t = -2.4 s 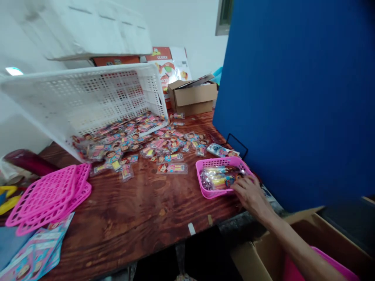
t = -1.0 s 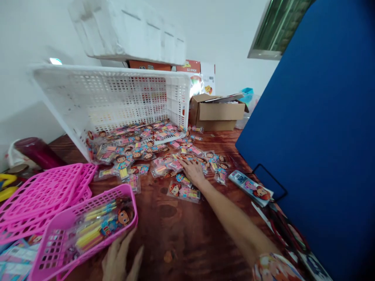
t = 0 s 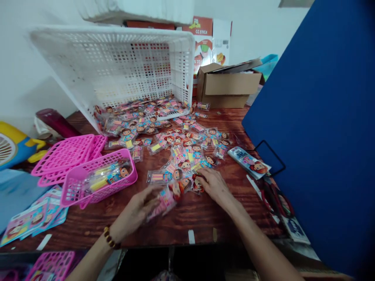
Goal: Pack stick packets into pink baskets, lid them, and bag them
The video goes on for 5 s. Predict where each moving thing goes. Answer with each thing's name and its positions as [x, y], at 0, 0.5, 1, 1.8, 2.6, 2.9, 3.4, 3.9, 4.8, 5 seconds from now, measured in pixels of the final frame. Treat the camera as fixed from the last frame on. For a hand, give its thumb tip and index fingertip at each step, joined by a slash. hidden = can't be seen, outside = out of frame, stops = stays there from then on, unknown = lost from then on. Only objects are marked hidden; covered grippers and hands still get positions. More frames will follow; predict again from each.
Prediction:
stack of pink stick packets: [166, 200] [165, 215] [161, 219] [164, 216] [166, 219] [164, 222] [164, 222] [164, 222] [181, 216] [188, 214]
small bunch of pink stick packets: hidden hidden [158, 192] [183, 165] [211, 169] [183, 171] [175, 178] [167, 189] [179, 201] [187, 209]
left hand: [162, 199]/[165, 189] [154, 215]/[155, 200] [151, 217]/[156, 209] [150, 218]/[151, 217] [152, 219]/[153, 208] [171, 187]/[171, 176] [159, 173]/[171, 175] [160, 186]/[167, 180] [149, 219]/[152, 211] [162, 219]/[166, 210]
right hand: [197, 176]/[194, 172] [163, 185]/[163, 181] [159, 188]/[163, 185] [182, 167]/[186, 164] [208, 164]/[211, 158] [180, 167]/[182, 160] [173, 177]/[176, 171] [166, 189]/[167, 181] [181, 215]/[180, 202] [195, 218]/[196, 204]

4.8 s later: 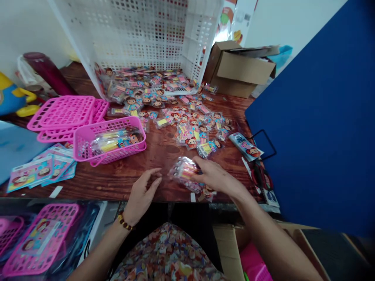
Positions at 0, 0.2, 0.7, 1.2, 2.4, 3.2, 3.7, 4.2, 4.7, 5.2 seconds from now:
stack of pink stick packets: [189, 180] [191, 181] [189, 182] [181, 182] stops
small bunch of pink stick packets: [186, 169] [189, 178] [188, 180] [181, 181] hidden hidden hidden hidden hidden hidden
bunch of yellow stick packets: [208, 148] [208, 148] [208, 148] [208, 148] [209, 159] [206, 146] [207, 149] [193, 138] [180, 153] [176, 170]
left hand: [160, 180]/[161, 174] [170, 183]/[172, 176] [177, 189]/[173, 167] [175, 185]/[178, 171] [170, 188]/[174, 181] [171, 188]/[175, 182] [167, 189]/[173, 181] [166, 189]/[174, 182] [166, 190]/[175, 185] [171, 184]/[173, 181]
right hand: [188, 180]/[186, 170] [196, 185]/[198, 174] [193, 189]/[194, 178] [185, 188]/[182, 174] [213, 159]/[214, 156] [212, 142]/[205, 139] [209, 150]/[209, 146] [187, 141]/[186, 135] [183, 158]/[180, 147] [181, 170]/[176, 163]

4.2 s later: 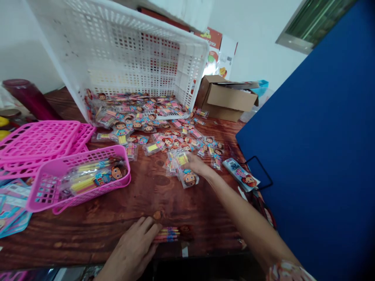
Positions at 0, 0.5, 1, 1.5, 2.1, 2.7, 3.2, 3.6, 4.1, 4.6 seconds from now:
stack of pink stick packets: [171, 234] [170, 236] [168, 235] [163, 239] [170, 229] [170, 234] [166, 231] [161, 233] [155, 232] [162, 226]
bunch of yellow stick packets: [185, 168] [170, 186] [164, 211] [163, 229] [171, 220] [170, 225] [166, 224] [160, 225] hidden hidden
yellow stick packet: hidden [187, 162] [187, 162] [187, 162] [196, 176] [179, 191] [165, 214] [159, 217] hidden hidden
left hand: [150, 240]/[161, 229] [150, 243]/[162, 233] [157, 235]/[159, 230] [159, 234]/[165, 213] [156, 232]/[163, 223] [159, 238]/[164, 223] [160, 237]/[159, 221] [157, 242]/[145, 205] [152, 237]/[158, 205] [146, 228]/[160, 208]
right hand: [179, 171]/[178, 164] [173, 193]/[171, 178] [171, 211]/[165, 201] [175, 237]/[165, 225] [202, 175]/[196, 172] [183, 192]/[182, 193] [165, 243]/[160, 211] [170, 239]/[159, 218] [162, 237]/[157, 217] [185, 165]/[176, 158]

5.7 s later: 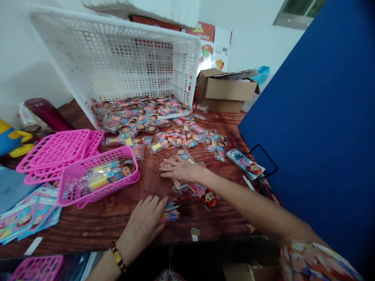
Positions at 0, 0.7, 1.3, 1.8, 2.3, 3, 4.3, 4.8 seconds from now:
stack of pink stick packets: [171, 214] [172, 214] [171, 218] [171, 216] [172, 218] [172, 216] [171, 217] [169, 225]
bunch of cartoon stick packets: [197, 191] [197, 195] [189, 195] [190, 181] [186, 177] [197, 179] [209, 190] [209, 186]
left hand: [160, 218]/[167, 199] [161, 218]/[167, 200] [161, 221]/[167, 205] [161, 222]/[167, 205] [162, 221]/[167, 204] [160, 219]/[167, 204] [160, 220]/[166, 204] [159, 227]/[168, 208]
right hand: [177, 177]/[165, 176] [194, 174]/[193, 168] [195, 196]/[193, 188] [197, 185]/[194, 178] [192, 179]/[189, 175] [202, 182]/[201, 177] [204, 178]/[200, 182] [215, 190]/[208, 184]

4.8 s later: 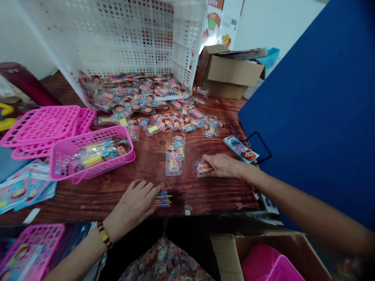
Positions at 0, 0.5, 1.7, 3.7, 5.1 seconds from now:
stack of pink stick packets: [163, 201] [163, 202] [153, 197] [163, 195] [163, 194]
bunch of cartoon stick packets: [203, 169] [152, 180] [152, 184] hidden hidden
left hand: [154, 202]/[162, 187] [153, 205]/[159, 192] [152, 202]/[141, 173] [148, 196]/[164, 175] [154, 197]/[164, 175]
right hand: [209, 172]/[202, 166] [161, 186]/[155, 177] [163, 203]/[155, 180] unknown

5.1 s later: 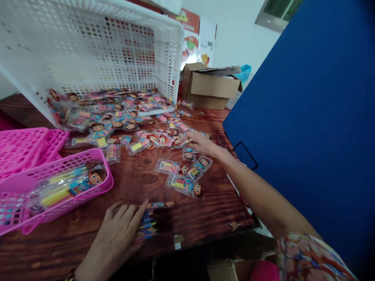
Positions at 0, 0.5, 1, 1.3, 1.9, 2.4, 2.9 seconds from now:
bunch of mixed stick packets: [185, 184] [185, 184] [179, 183] [169, 172] [180, 156] [202, 170] [188, 163]
right hand: [188, 147]/[185, 146] [201, 175]/[198, 169] [182, 192]/[181, 176] [173, 182]/[174, 170] [179, 166]/[179, 155] [204, 179]/[199, 171] [188, 172]/[193, 159]

